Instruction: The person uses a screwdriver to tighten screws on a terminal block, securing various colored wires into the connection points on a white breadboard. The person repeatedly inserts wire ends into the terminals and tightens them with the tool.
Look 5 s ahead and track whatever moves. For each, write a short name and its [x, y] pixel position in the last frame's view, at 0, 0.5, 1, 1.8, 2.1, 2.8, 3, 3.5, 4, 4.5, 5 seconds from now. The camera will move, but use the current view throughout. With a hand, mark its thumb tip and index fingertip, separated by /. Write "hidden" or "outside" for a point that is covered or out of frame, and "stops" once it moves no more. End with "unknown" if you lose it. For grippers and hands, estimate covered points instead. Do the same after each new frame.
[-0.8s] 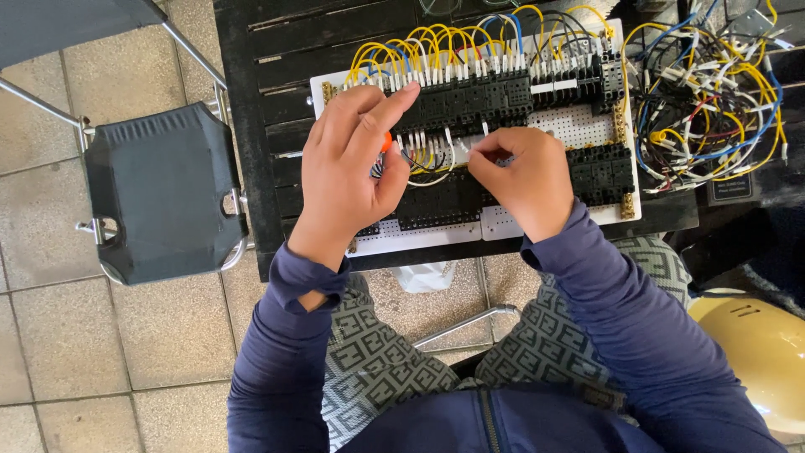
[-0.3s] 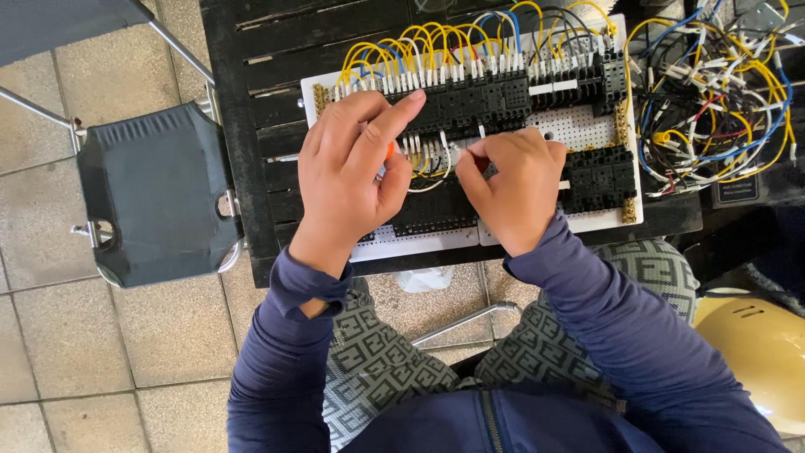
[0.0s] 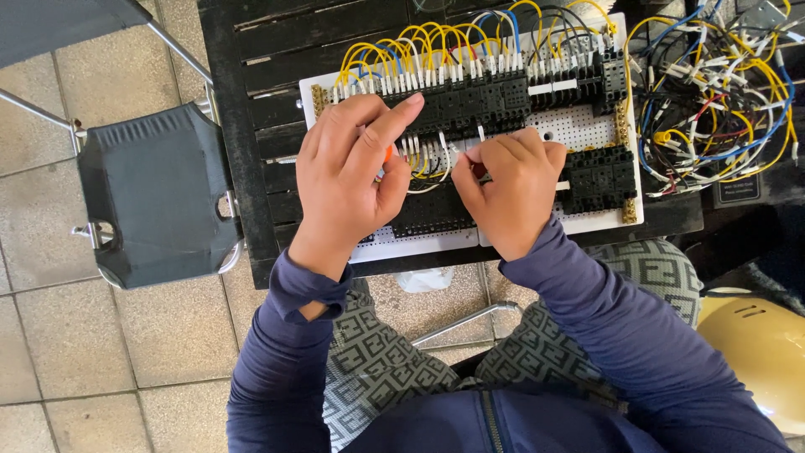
orange and blue screwdriver: [389, 154] [400, 155] [406, 157] [401, 163] [396, 161] [355, 188] [358, 153] [410, 104] [463, 89] [473, 105] [460, 134]
short dark red wire with white ferrules: [477, 167] [474, 165] [469, 160] [464, 158] [465, 160] [464, 157] [464, 156] [486, 160] [466, 160] [508, 145] [583, 93]
left hand: [381, 138]/[413, 101] [392, 145]/[427, 105] [396, 141]/[434, 104] [392, 145]/[425, 110] [391, 144]/[421, 109] [386, 167]/[365, 150] [392, 160]/[367, 112] [435, 103]/[427, 75] [465, 98]/[473, 39] [467, 112]/[502, 67] [494, 152]/[479, 98]
right hand: [462, 154]/[477, 174] [460, 156]/[474, 178] [454, 158]/[468, 175] [454, 154]/[467, 171] [454, 155]/[467, 173] [453, 149]/[464, 167] [451, 152]/[464, 169] [465, 161]/[468, 160] [454, 153]/[471, 174] [484, 143]/[481, 142] [562, 75]/[552, 78]

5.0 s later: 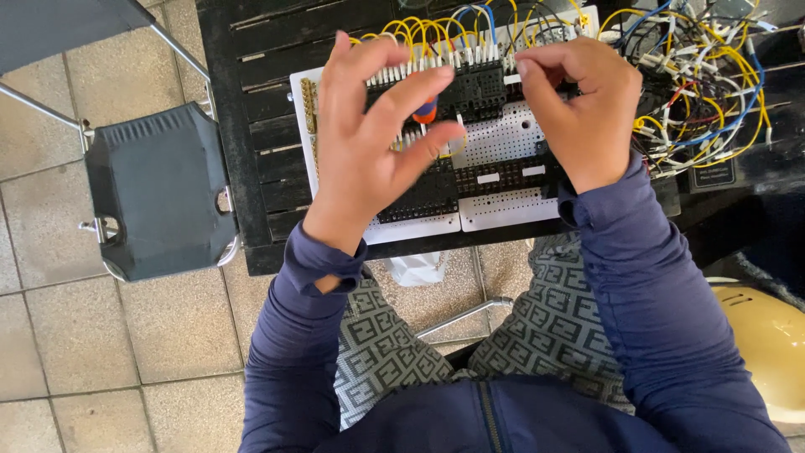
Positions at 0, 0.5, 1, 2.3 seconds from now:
orange and blue screwdriver: [425, 109] [421, 109] [355, 123] [319, 103]
short dark red wire with white ferrules: [548, 76] [698, 56] [700, 55] hidden
left hand: [459, 128]/[440, 74] [424, 109]/[435, 82] [366, 128]/[325, 122] [333, 113]/[298, 79]
right hand: [528, 59]/[519, 62] [678, 4]/[657, 15] [683, 45]/[672, 43] [663, 30]/[630, 38]

